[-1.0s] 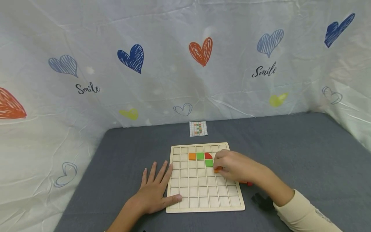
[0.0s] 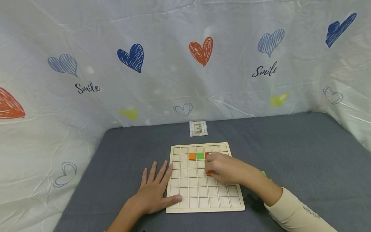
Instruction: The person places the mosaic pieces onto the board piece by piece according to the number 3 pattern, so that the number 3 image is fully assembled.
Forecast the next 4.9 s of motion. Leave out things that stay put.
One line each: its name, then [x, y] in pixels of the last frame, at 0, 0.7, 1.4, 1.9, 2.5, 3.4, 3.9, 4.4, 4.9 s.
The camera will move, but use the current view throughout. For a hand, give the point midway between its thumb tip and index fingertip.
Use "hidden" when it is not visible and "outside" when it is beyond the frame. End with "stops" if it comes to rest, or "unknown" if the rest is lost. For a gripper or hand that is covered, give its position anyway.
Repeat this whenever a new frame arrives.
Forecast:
green square tile: [270, 183] [270, 183] hidden hidden [268, 180] [274, 176] [272, 175] [261, 172] [251, 171]
right hand: [210, 174] [208, 176] [219, 174] [239, 175] [256, 180] [272, 180] [271, 178] [258, 174] [250, 173]

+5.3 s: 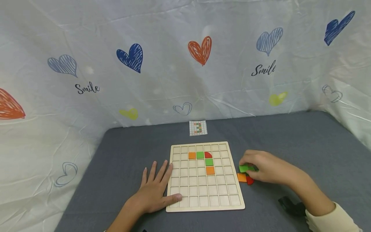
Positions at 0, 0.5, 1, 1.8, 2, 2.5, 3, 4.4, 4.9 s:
green square tile: [244, 169] [237, 168] [229, 167] [218, 168] [215, 168] [209, 170] [206, 171] [201, 171] [201, 172]
right hand: [242, 170] [235, 170] [227, 170] [216, 170] [214, 170] [209, 172] [207, 174] [202, 174] [202, 174]

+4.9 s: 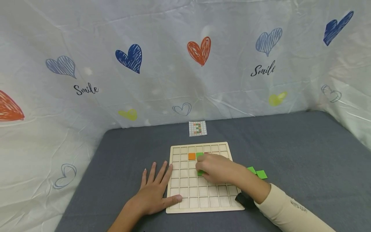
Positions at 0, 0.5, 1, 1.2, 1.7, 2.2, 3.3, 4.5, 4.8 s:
green square tile: [261, 174] [261, 174] [261, 174] [261, 174] [261, 174] [261, 174] [261, 173] [247, 176] [242, 177]
right hand: [202, 175] [205, 178] [217, 178] [225, 177] [250, 177] [252, 177] [255, 175] [244, 178] [240, 179]

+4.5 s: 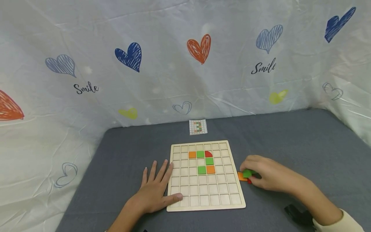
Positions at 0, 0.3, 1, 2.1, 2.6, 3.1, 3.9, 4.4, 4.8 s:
green square tile: [248, 174] [243, 175] [231, 177] [219, 179] [214, 180] stops
right hand: [244, 177] [241, 178] [229, 179] [217, 181] [213, 182] [209, 182] [229, 169] [244, 180] [250, 182]

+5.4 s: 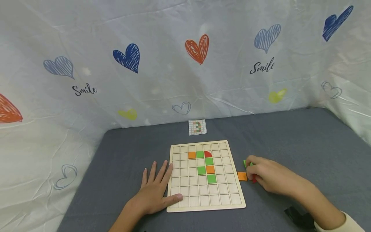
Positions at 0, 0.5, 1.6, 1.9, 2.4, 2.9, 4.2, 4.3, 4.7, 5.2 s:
red quarter-circle tile: [254, 180] [255, 177] [253, 177] [248, 177] [237, 182] [225, 187] [212, 188] stops
right hand: [253, 179] [252, 182] [251, 181] [246, 182] [236, 187] [224, 191] [212, 193] [211, 193] [211, 194] [216, 191]

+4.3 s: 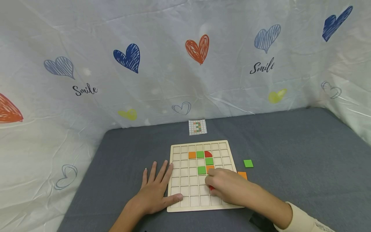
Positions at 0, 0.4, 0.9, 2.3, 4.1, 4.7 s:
green square tile: [248, 164] [248, 164] [248, 164] [248, 164] [246, 164] [236, 172]
right hand: [211, 193] [211, 193] [216, 191] [216, 191] [244, 165] [235, 173]

